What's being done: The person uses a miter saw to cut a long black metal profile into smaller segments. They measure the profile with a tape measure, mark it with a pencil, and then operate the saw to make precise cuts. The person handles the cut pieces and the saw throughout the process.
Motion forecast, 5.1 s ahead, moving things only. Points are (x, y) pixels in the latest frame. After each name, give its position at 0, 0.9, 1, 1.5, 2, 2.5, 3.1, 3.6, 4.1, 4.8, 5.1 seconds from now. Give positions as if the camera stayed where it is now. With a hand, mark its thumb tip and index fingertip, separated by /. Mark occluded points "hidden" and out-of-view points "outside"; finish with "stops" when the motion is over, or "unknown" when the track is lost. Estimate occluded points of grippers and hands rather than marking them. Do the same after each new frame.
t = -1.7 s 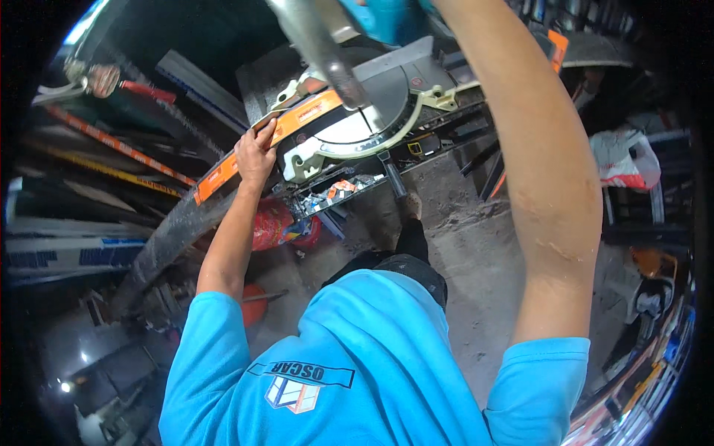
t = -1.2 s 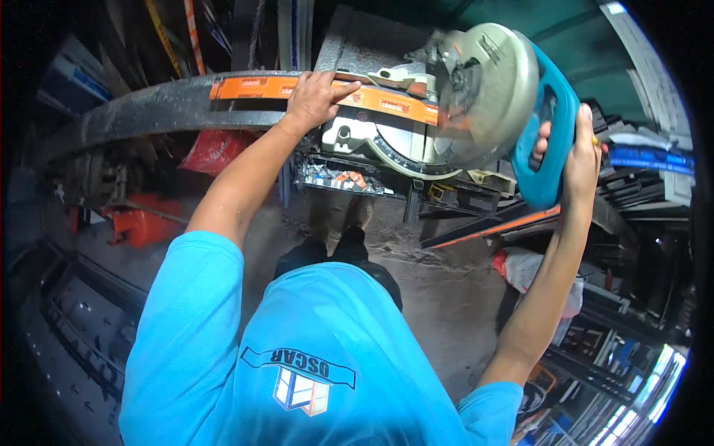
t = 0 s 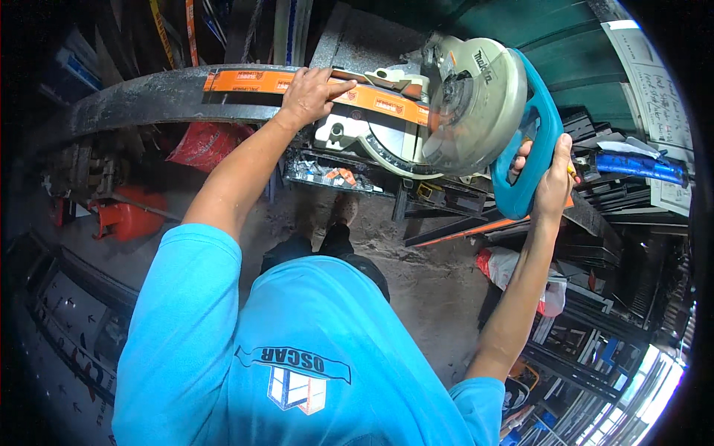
black metal profile with orange film: (321, 89) (322, 90) (323, 89) (321, 87) (321, 87) (322, 87) (324, 88) (266, 121) (264, 149) (282, 194) (306, 208)
miter saw with teal handle: (488, 111) (487, 111) (487, 112) (485, 110) (483, 111) (482, 112) (498, 96) (504, 101) (516, 82) stops
yellow pencil: (571, 169) (567, 172) (567, 174) (566, 173) (563, 174) (561, 177) (593, 134) (603, 146) (498, 241) (481, 204) (475, 201)
left hand: (328, 98)/(356, 81) (328, 97)/(353, 83) (328, 97)/(354, 83) (329, 96)/(355, 82) (330, 96)/(355, 82) (329, 95)/(356, 82) (331, 94)/(355, 82) (257, 136)/(259, 108) (266, 156)/(268, 143) (283, 196)/(280, 185) (312, 206)/(305, 205)
right hand: (571, 136)/(531, 147) (566, 137)/(530, 147) (565, 139)/(529, 149) (564, 140)/(527, 151) (562, 142)/(526, 149) (562, 144)/(525, 151) (583, 94)/(545, 109) (595, 116)/(607, 109) (500, 226)/(493, 232) (494, 196)/(490, 206) (471, 193)/(467, 198)

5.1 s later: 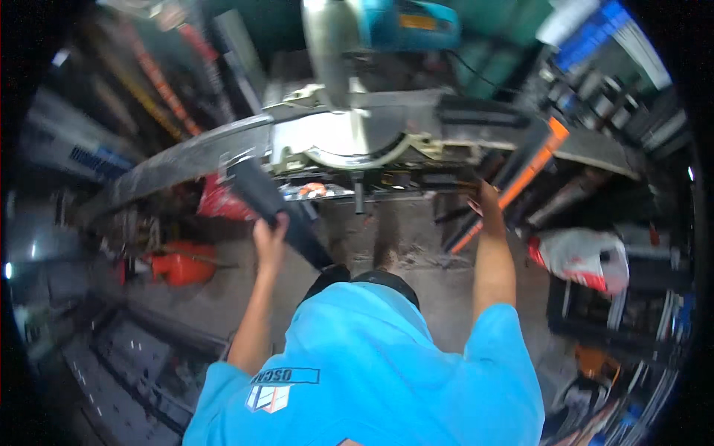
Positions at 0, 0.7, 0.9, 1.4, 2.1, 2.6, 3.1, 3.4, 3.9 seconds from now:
black metal profile with orange film: (279, 216) (317, 188) (319, 193) (322, 205) (316, 212) (314, 213) (334, 205) (347, 201) (378, 209)
left hand: (281, 213)/(281, 215) (318, 185)/(318, 181) (322, 189)/(320, 184) (326, 204)/(325, 197) (320, 212)/(320, 206) (320, 210)/(319, 204) (335, 199)/(335, 192) (345, 180)/(352, 181) (379, 182)/(384, 188)
right hand: (477, 175)/(476, 183) (484, 178)/(474, 183) (485, 177)/(479, 182) (480, 175)/(477, 182) (491, 170)/(483, 181) (483, 177)/(479, 187) (389, 161)/(383, 137) (349, 116)/(351, 62) (335, 17)/outside

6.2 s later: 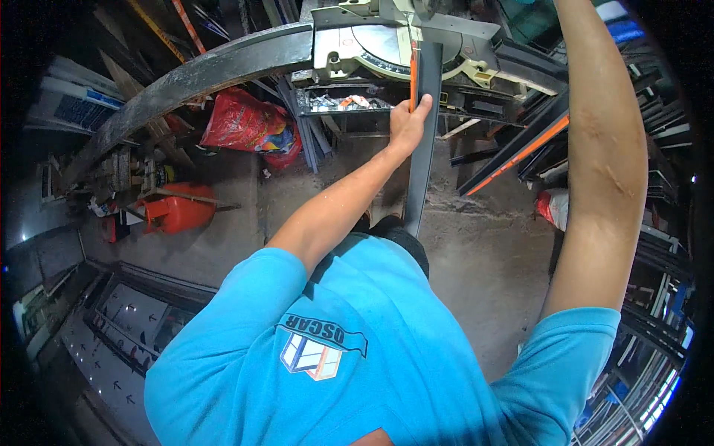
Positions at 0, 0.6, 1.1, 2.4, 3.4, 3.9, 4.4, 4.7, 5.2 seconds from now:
black metal profile with orange film: (422, 132) (425, 137) (427, 134) (427, 131) (275, 147) (291, 143) (292, 175) (298, 190) (271, 163)
left hand: (428, 96)/(422, 118) (431, 112)/(430, 124) (433, 111)/(431, 121) (436, 114)/(428, 104) (283, 144)/(281, 146) (299, 139)/(283, 133) (300, 182)/(297, 172) (305, 196)/(300, 192) (256, 160)/(251, 142)

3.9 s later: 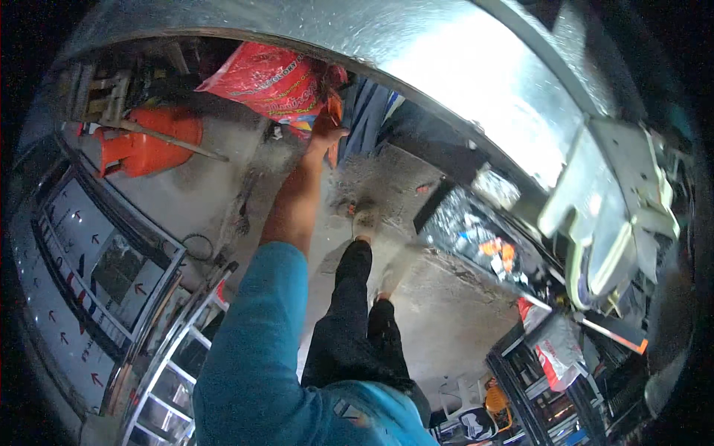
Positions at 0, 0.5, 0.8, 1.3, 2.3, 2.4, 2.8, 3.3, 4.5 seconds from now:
black metal profile with orange film: (334, 127) (316, 185) (323, 243) (340, 348) (513, 381) (506, 408) (514, 403) (462, 388) (261, 298)
yellow and black tape measure: (565, 302) (565, 302) (565, 302) (562, 298) (547, 424) (546, 421) outside outside (551, 392)
left hand: (347, 129)/(329, 106) (323, 201)/(324, 184) (330, 257)/(324, 243) (325, 377)/(311, 295) (533, 415)/(541, 335) (528, 443)/(543, 359) (529, 433)/(542, 357) (447, 445)/(504, 344) (63, 357)/(63, 270)

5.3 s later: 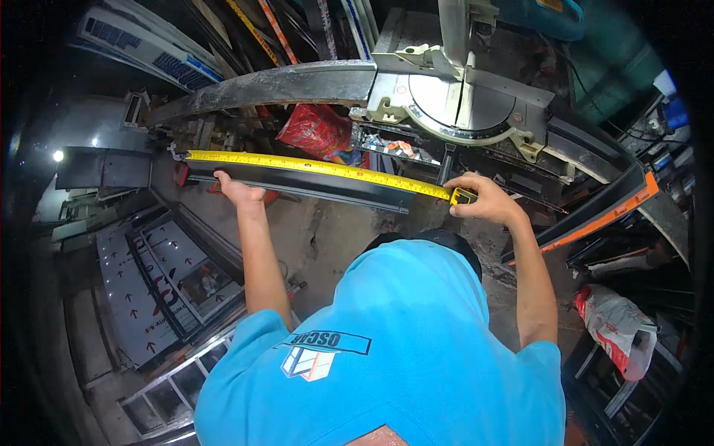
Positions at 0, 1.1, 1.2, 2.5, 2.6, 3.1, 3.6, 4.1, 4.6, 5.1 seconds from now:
black metal profile with orange film: (292, 183) (300, 195) (299, 194) (303, 206) (308, 203) (313, 193) (307, 187) (309, 173) (311, 164) (333, 172)
yellow and black tape measure: (463, 197) (453, 218) (453, 218) (451, 223) (456, 223) (466, 229) (458, 227) (445, 227) (548, 176) (585, 155)
left hand: (212, 173)/(232, 151) (221, 180)/(245, 160) (222, 179)/(246, 160) (228, 209)/(246, 189) (230, 206)/(248, 186) (233, 191)/(255, 174) (229, 183)/(251, 167) (234, 164)/(253, 151) (254, 140)/(279, 133) (295, 146)/(326, 143)
right hand: (454, 213)/(449, 189) (449, 231)/(444, 208) (449, 231)/(444, 208) (452, 235)/(446, 214) (456, 233)/(451, 213) (463, 238)/(462, 219) (453, 236)/(455, 216) (440, 239)/(449, 212) (569, 173)/(561, 163) (601, 158)/(600, 167)

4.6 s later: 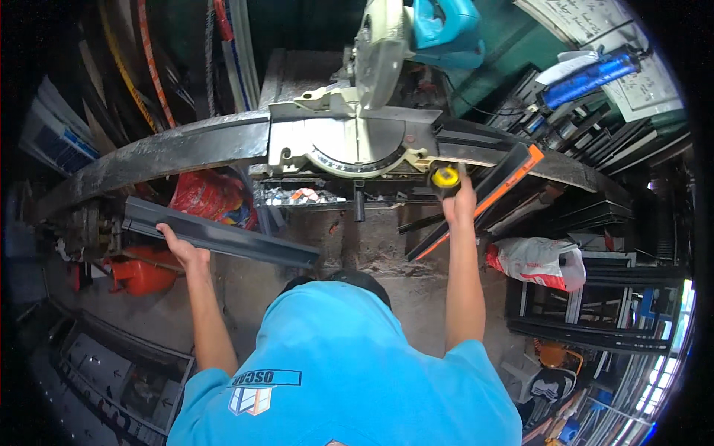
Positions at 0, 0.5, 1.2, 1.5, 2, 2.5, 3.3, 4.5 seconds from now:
black metal profile with orange film: (219, 236) (251, 240) (340, 205) (351, 203) (359, 203) (363, 206) (365, 215) (376, 217)
yellow and black tape measure: (446, 180) (468, 148) (475, 142) stops
left hand: (155, 226)/(176, 211) (206, 223)/(234, 211) (339, 187)/(335, 183) (347, 181)/(349, 186) (364, 173)/(363, 183) (367, 171)/(366, 186) (370, 191)/(370, 197) (383, 188)/(374, 202)
right hand: (462, 170)/(452, 164) (482, 146)/(481, 152) (432, 158)/(430, 157) (417, 147)/(414, 144) (429, 40)/(456, 63) (373, 13)/outside (383, 9)/outside outside

